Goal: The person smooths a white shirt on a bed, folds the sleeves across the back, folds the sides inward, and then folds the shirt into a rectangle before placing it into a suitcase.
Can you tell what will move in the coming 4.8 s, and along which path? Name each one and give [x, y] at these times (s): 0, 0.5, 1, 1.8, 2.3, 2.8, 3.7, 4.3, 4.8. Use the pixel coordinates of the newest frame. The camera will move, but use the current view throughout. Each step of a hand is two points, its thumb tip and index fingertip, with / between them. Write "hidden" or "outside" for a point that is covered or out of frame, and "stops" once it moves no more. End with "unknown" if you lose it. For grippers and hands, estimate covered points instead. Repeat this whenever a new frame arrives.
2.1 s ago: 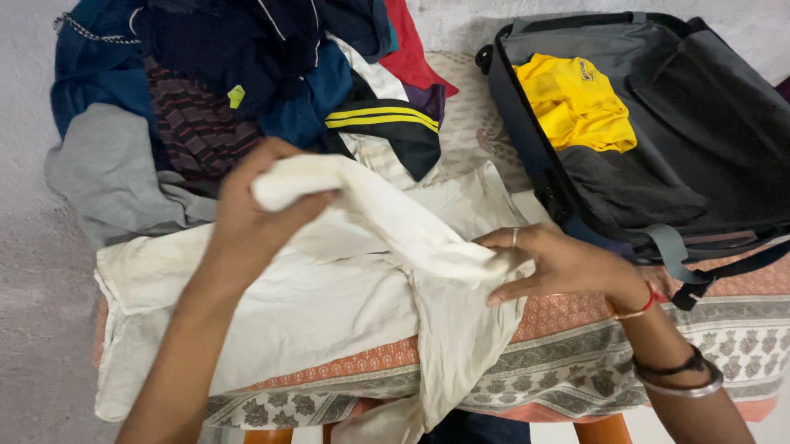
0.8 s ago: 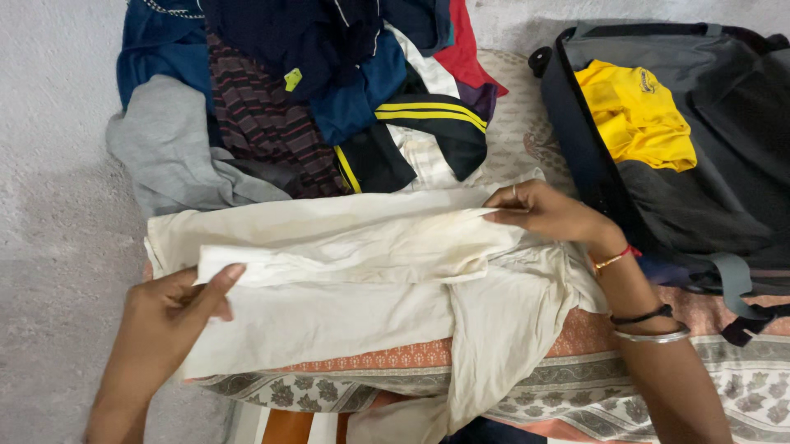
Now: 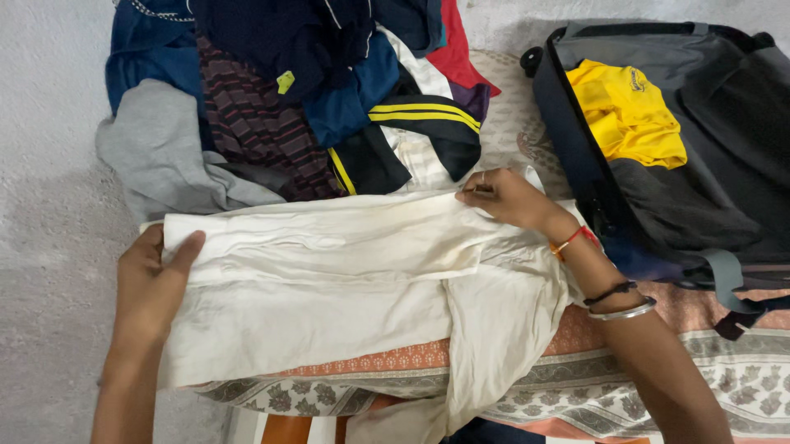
white button-up shirt: [380, 271] [381, 269] [392, 267] [407, 276] [402, 275] [381, 274] [376, 272] stops
left hand: [198, 236]/[195, 229] [207, 232]/[140, 203] [396, 202]/[394, 188] [510, 184]/[508, 177] [486, 202]/[495, 176] [369, 255]/[377, 226] [322, 260]/[278, 210] [293, 257]/[243, 207] [319, 281]/[288, 245]
right hand: [460, 199]/[464, 198] [472, 197]/[472, 180] [477, 284]/[481, 264] [489, 305]/[484, 285] [512, 270]/[507, 253] [410, 253]/[402, 221] [439, 239]/[478, 192] [448, 242]/[497, 190] [473, 232]/[506, 219]

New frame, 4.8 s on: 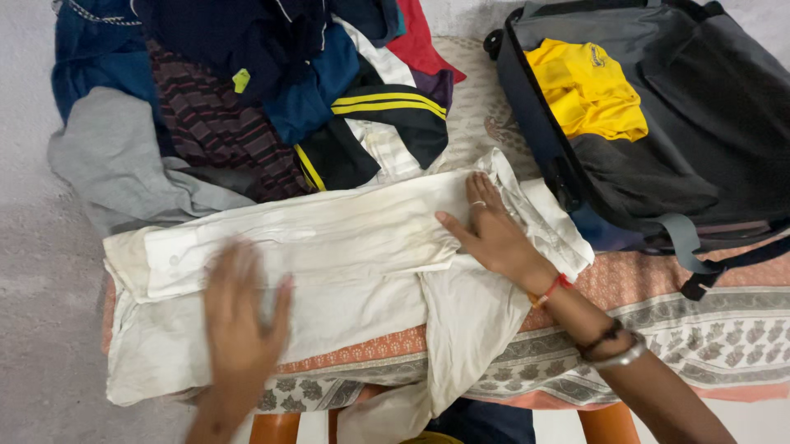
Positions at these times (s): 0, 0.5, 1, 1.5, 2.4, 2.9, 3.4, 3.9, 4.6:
white button-up shirt: [351, 268] [357, 262] [362, 264] [368, 267] [360, 265] [360, 268] [356, 266] [359, 267] [363, 269]
left hand: [291, 286]/[256, 252] [442, 422]/[413, 379] [440, 421]/[444, 411] [417, 388]/[410, 394] [378, 371]/[366, 364] [325, 395]/[318, 359] [316, 427]/[313, 385] [235, 431]/[251, 357] [198, 378]/[208, 353]
right hand: [443, 223]/[477, 208] [525, 215]/[533, 184] [515, 253]/[501, 226] [450, 389]/[424, 370] [466, 325]/[454, 299] [464, 291]/[455, 280] [449, 273]/[441, 263] [456, 309]/[426, 270] [450, 277]/[438, 275]

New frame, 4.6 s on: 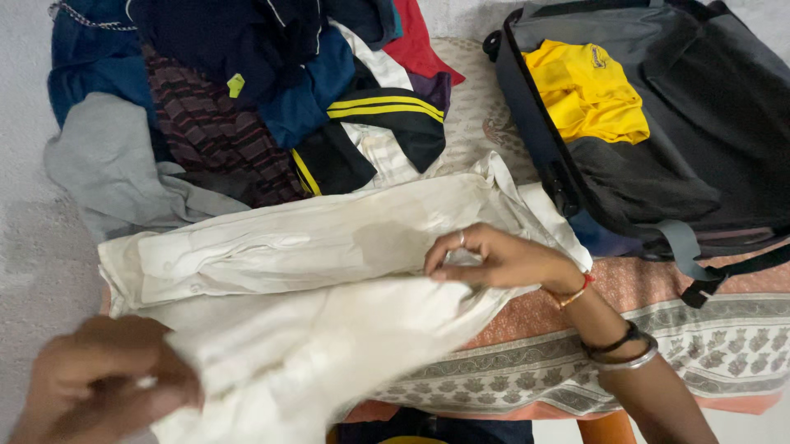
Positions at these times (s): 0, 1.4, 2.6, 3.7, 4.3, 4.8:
white button-up shirt: [348, 271] [347, 280] [364, 281] [356, 273] [337, 277] [332, 282]
left hand: [179, 382]/[189, 357] [157, 313]/[120, 280] [420, 208]/[416, 206] [376, 297]/[342, 241] [244, 296]/[186, 248] [160, 315]/[90, 298]
right hand: [438, 278]/[427, 276] [435, 231]/[426, 215] [523, 317]/[508, 296] [413, 283]/[431, 220] [410, 287]/[425, 224] [324, 294]/[343, 228]

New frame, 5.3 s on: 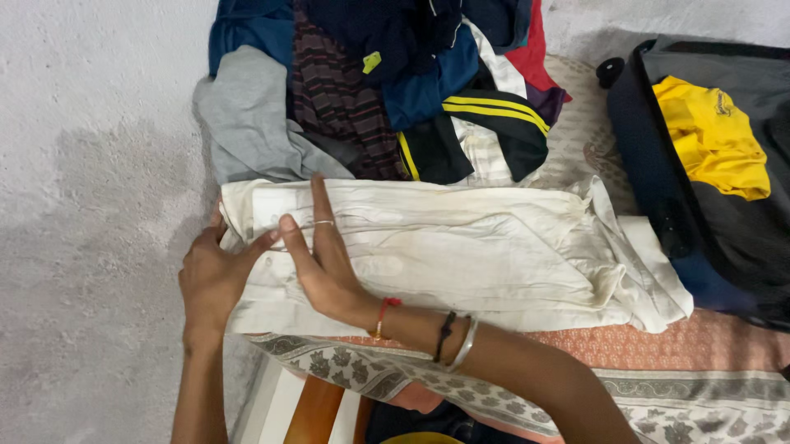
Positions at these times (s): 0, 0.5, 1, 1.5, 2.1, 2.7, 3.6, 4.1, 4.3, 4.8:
white button-up shirt: [438, 257] [437, 260] [460, 259] [498, 252] [507, 256] stops
left hand: [278, 237]/[233, 223] [271, 235]/[242, 209] [346, 227]/[335, 198] [422, 284]/[378, 226] [447, 312]/[479, 271] [488, 333]/[534, 299] [439, 264]/[441, 232] [459, 249]/[458, 230] [449, 252]/[458, 233] [466, 255]/[462, 239]
right hand: [286, 222]/[320, 179] [282, 224]/[311, 192] [340, 171]/[322, 189] [382, 190]/[383, 188] [449, 185]/[440, 186] [467, 200]/[491, 159] [483, 235]/[499, 205] [494, 242]/[488, 211] [488, 265]/[505, 229] [499, 261]/[507, 217]

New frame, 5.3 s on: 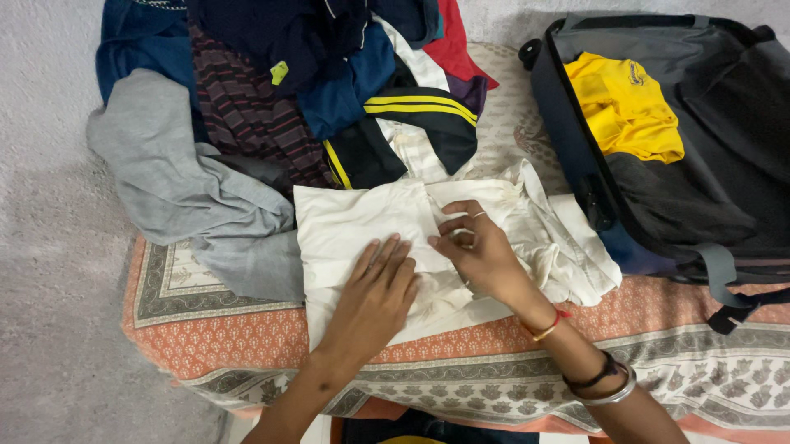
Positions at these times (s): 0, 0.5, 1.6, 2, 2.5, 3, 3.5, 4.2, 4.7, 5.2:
white button-up shirt: [442, 255] [441, 258] [440, 260] [443, 257] [440, 261] [444, 257] [443, 268] [440, 272] [440, 267] [390, 258]
left hand: [414, 282]/[407, 264] [397, 281]/[373, 240] [355, 275]/[336, 235] [351, 251]/[332, 209] [352, 247]/[325, 207] [387, 281]/[368, 235] [523, 216]/[533, 196] [559, 192]/[566, 187] [535, 164]/[550, 158] [325, 178]/[330, 173]
right hand: [435, 237]/[445, 213] [403, 244]/[437, 199] [427, 238]/[430, 201] [343, 255]/[356, 211] [380, 253]/[407, 203] [428, 290]/[448, 238] [604, 291]/[639, 293] [595, 274]/[620, 267] [561, 267]/[602, 245] [375, 322]/[362, 283]

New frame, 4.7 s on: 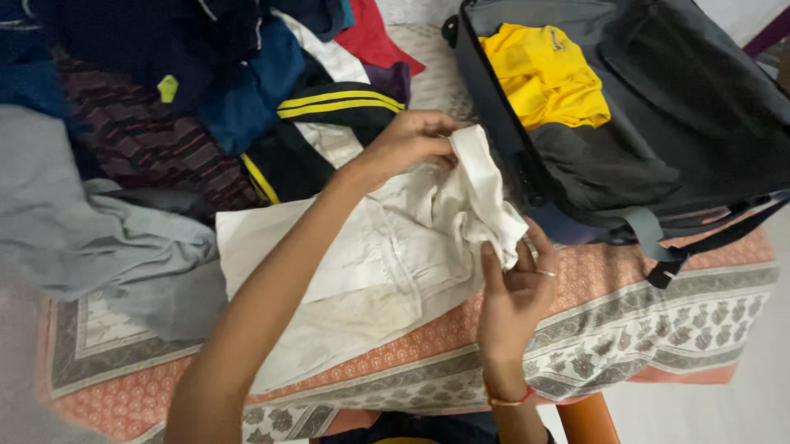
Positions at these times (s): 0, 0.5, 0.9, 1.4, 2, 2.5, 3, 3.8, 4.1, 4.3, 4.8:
white button-up shirt: [370, 265] [314, 266] [310, 266] [301, 266] [298, 271] [280, 275] [285, 272] [286, 271] [287, 268] [282, 271] [278, 272]
left hand: [453, 144]/[468, 136] [231, 190]/[238, 182] [283, 218]/[257, 182] [246, 227]/[220, 177] [239, 217]/[237, 196] [206, 232]/[177, 208] [237, 353]/[225, 301] [273, 371]/[269, 355] [257, 364]/[268, 348] [239, 367]/[249, 358] [242, 363]/[239, 362]
right hand: [487, 248]/[523, 219] [304, 338]/[279, 302] [320, 339]/[312, 276] [296, 356]/[275, 296] [285, 370]/[254, 316] [286, 375]/[269, 336] [322, 364]/[296, 335] [313, 360]/[296, 340] [314, 358]/[296, 342] [319, 366]/[297, 346] [363, 337]/[340, 314]

